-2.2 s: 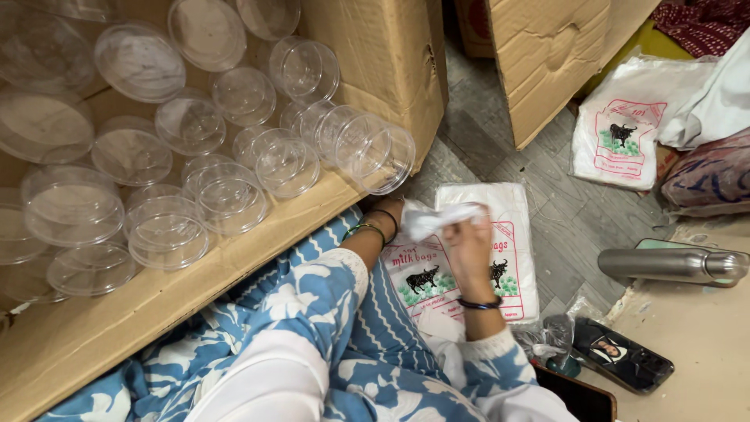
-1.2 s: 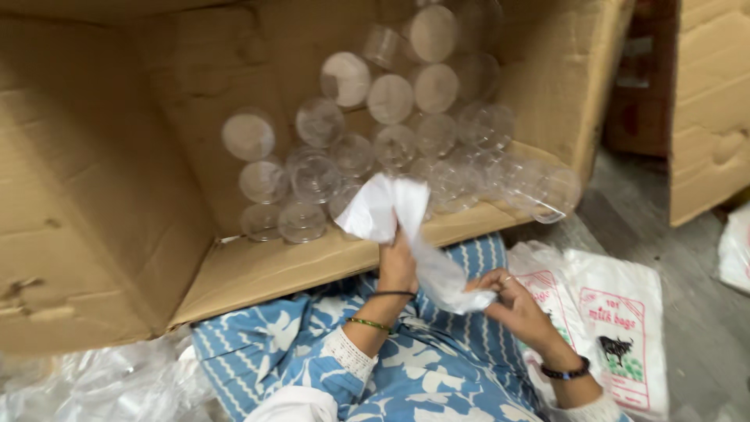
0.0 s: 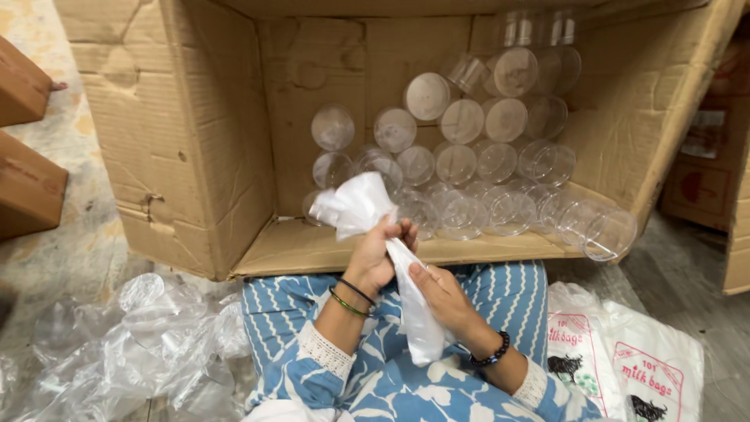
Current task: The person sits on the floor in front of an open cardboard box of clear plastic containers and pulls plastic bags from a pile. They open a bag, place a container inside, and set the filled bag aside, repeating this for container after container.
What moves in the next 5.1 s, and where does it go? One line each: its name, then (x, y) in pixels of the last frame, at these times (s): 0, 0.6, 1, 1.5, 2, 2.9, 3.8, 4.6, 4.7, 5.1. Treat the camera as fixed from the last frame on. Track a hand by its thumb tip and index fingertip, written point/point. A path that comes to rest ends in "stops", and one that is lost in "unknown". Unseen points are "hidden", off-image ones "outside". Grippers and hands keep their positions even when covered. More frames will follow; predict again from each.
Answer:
bunch of translucent plastic bags: (393, 252) (413, 245) (426, 286) (427, 249) (432, 246) (450, 270) (460, 298) (481, 287) (495, 281) (449, 314)
clear round plastic container: (607, 232) (607, 232) (607, 232) (607, 232) (607, 232) (607, 232) (607, 232) (607, 232) (607, 232) (529, 284)
thin clear plastic bag: hidden hidden hidden hidden hidden hidden hidden (530, 297) (542, 279) (498, 312)
left hand: (390, 222)/(397, 233) (412, 244)/(430, 248) (289, 189)/(310, 193) (419, 225)/(444, 225) (421, 230)/(426, 232) (437, 247)/(437, 244) (478, 281)/(476, 269) (522, 233)/(523, 233) (540, 221)/(538, 217) (485, 259)/(498, 259)
right hand: (417, 269)/(408, 290) (443, 273)/(424, 290) (459, 305)/(441, 317) (458, 278)/(437, 278) (453, 239)/(449, 230) (483, 251)/(475, 249) (502, 277)/(498, 278) (612, 267)/(612, 259) (620, 240)/(620, 243) (557, 282)/(554, 280)

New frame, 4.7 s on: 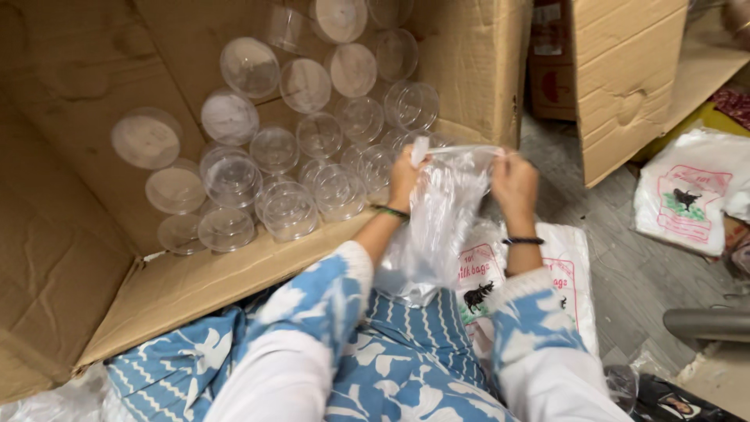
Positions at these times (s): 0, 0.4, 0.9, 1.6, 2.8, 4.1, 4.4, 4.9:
bunch of translucent plastic bags: (404, 234) (370, 283) (217, 368) (42, 421) (162, 121) (141, 301) (157, 211) (163, 226)
clear round plastic container: (463, 170) (414, 244) (263, 360) hidden hidden hidden hidden hidden
clear round plastic container: (146, 138) (146, 138) (146, 138) (146, 138) (146, 138) (146, 138) (155, 140) (128, 143)
thin clear plastic bag: (445, 217) (413, 265) (282, 350) hidden hidden hidden hidden hidden
left hand: (428, 161)/(425, 157) (387, 217)/(401, 212) (165, 334)/(181, 322) (29, 386)/(13, 397) (278, 90)/(257, 54) (203, 222)/(183, 214) (210, 147)/(175, 113) (190, 155)/(153, 137)
right hand: (501, 156)/(502, 159) (456, 217)/(454, 217) (324, 252)/(326, 251) (320, 234)/(326, 177) (354, 36)/outside (307, 259)/(272, 209) (274, 266)/(235, 233) (247, 135)/(236, 97)

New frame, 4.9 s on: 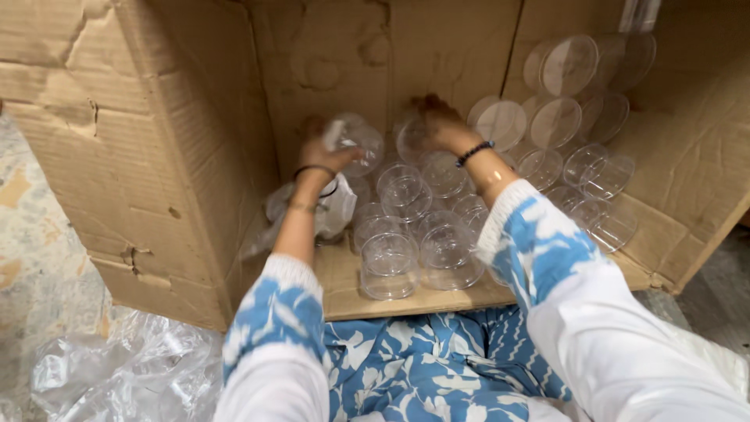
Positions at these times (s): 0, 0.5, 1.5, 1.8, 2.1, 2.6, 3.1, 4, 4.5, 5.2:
bunch of translucent plastic bags: (311, 209) (304, 298) (290, 260) (314, 243) (318, 244) (323, 275) (389, 319) (384, 319) (444, 326) (450, 346)
clear round plastic container: (352, 144) (299, 260) hidden hidden hidden hidden hidden hidden hidden hidden
clear round plastic container: (420, 135) (411, 172) (521, 267) (518, 272) (525, 274) (519, 275) (529, 282) stops
left hand: (357, 154)/(328, 126) (297, 267)/(269, 233) (300, 221)/(282, 202) (323, 224)/(306, 198) (326, 226)/(299, 200) (339, 249)/(327, 252) (442, 291)/(445, 266) (422, 264)/(418, 267) (454, 301)/(444, 291) (456, 294)/(457, 302)
right hand: (408, 148)/(410, 110) (419, 181)/(426, 142) (527, 286)/(514, 224) (526, 293)/(524, 236) (528, 292)/(532, 236) (526, 307)/(550, 259) (471, 350)/(484, 293) (454, 363)/(482, 306) (485, 293)/(479, 287) (496, 305)/(488, 309)

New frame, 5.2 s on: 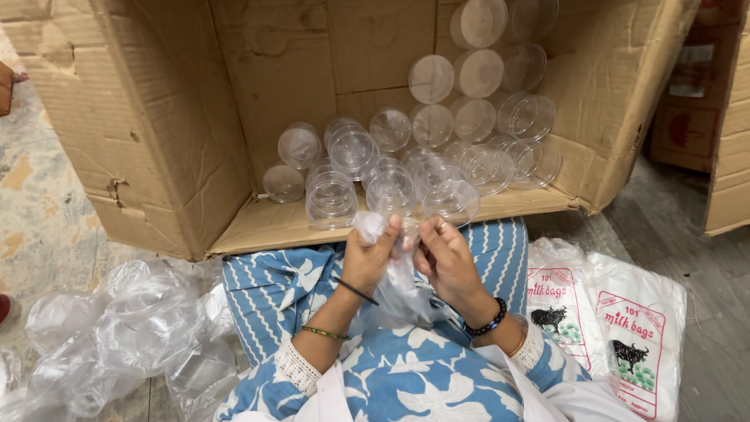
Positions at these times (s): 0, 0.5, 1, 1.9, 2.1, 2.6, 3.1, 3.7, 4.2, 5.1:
bunch of translucent plastic bags: (393, 270) (411, 242) (341, 294) (263, 308) (281, 297) (304, 292) (291, 320) (297, 308) (274, 331) (236, 367)
clear round plastic container: (450, 202) (445, 215) (393, 274) hidden hidden hidden hidden hidden hidden hidden
thin clear plastic bag: hidden (446, 250) (393, 280) hidden hidden hidden hidden hidden hidden hidden
thin clear plastic bag: hidden hidden hidden hidden hidden hidden hidden hidden (342, 286) (250, 325)
left hand: (396, 224)/(400, 233) (409, 201)/(411, 204) (366, 259)/(380, 257) (227, 261)/(241, 233) (296, 255)/(291, 244) (321, 261)/(310, 261) (335, 275)/(337, 276) (328, 265)/(331, 265) (280, 288)/(294, 285) (224, 323)/(236, 313)
right hand: (429, 228)/(424, 233) (486, 192)/(483, 191) (435, 232)/(433, 229) (298, 278)/(293, 247) (315, 258)/(315, 241) (346, 243)/(344, 241) (355, 247)/(353, 253) (357, 248)/(357, 250) (382, 244)/(384, 240) (267, 271)/(276, 275)

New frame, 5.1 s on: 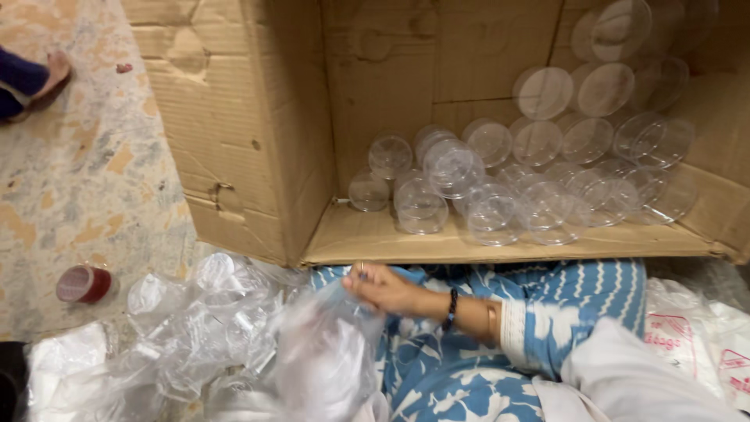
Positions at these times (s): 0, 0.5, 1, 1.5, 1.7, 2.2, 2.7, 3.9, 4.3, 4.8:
bunch of translucent plastic bags: (316, 375) (237, 375) (317, 213) (332, 204) (330, 200) (324, 234) (314, 230) (304, 258) (347, 267) (361, 288)
clear round plastic container: (390, 157) (390, 156) (390, 178) (418, 159) (440, 221) (491, 215) (570, 219) hidden hidden hidden
clear round plastic container: (369, 191) (369, 191) hidden hidden hidden hidden (370, 194) (336, 182) (349, 202) (384, 211)
clear round plastic container: hidden hidden hidden (395, 207) (395, 207) (395, 207) (395, 207) (394, 190) (587, 239) (518, 247)
left hand: (306, 329)/(317, 320) (225, 360)/(223, 343) (365, 184)/(362, 164) (375, 186)/(366, 176) (379, 184)/(367, 177) (399, 176)/(383, 172) (387, 184)/(350, 187) (356, 184)/(318, 191) (358, 198)/(347, 208) (402, 216)/(364, 214)
right hand: (350, 281)/(357, 285) (391, 176)/(372, 147) (386, 196)/(366, 154) (423, 184)/(427, 136) (442, 240)/(444, 198) (498, 236)/(507, 190) (437, 231)/(435, 183) (405, 212)/(382, 156) (593, 276)/(585, 186) (504, 270)/(511, 233)

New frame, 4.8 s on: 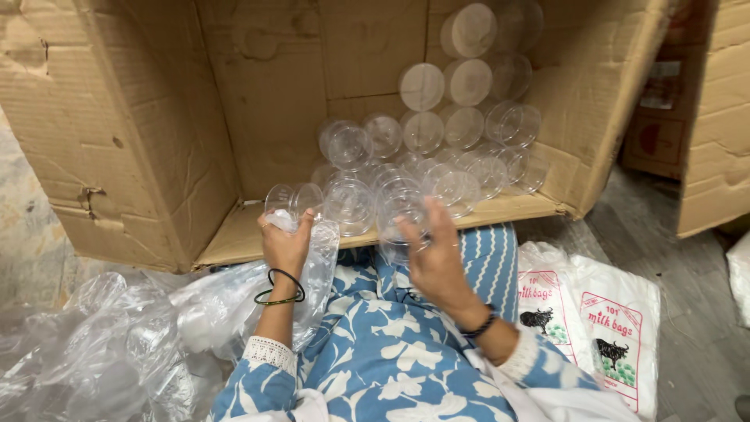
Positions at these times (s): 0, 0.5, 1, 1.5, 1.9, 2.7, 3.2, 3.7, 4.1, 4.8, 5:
bunch of translucent plastic bags: (275, 287) (274, 290) (287, 299) (299, 313) (304, 313) (270, 303) (237, 410) outside (240, 314) (308, 305) (320, 315)
clear round plastic container: (349, 209) (349, 209) (349, 209) (349, 209) (349, 209) (347, 254) (266, 355) hidden hidden hidden hidden
thin clear plastic bag: hidden hidden hidden (337, 308) (350, 304) (342, 279) (274, 366) hidden hidden hidden hidden
left hand: (311, 211)/(273, 213) (306, 225)/(280, 207) (307, 230)/(308, 223) (320, 258)/(312, 263) (342, 252)/(341, 269) (307, 246)/(317, 241) (226, 320)/(241, 319) (74, 357)/(84, 330) (256, 282)/(238, 251) (351, 265)/(349, 274) (364, 270)/(366, 279)
right hand: (403, 249)/(401, 212) (438, 232)/(485, 193) (425, 250)/(459, 197) (353, 253)/(349, 255) (369, 246)/(366, 253) (372, 222)/(373, 230) (276, 276)/(275, 285) (231, 324)/(234, 310) (280, 264)/(280, 255) (378, 249)/(377, 254) (385, 252)/(385, 258)

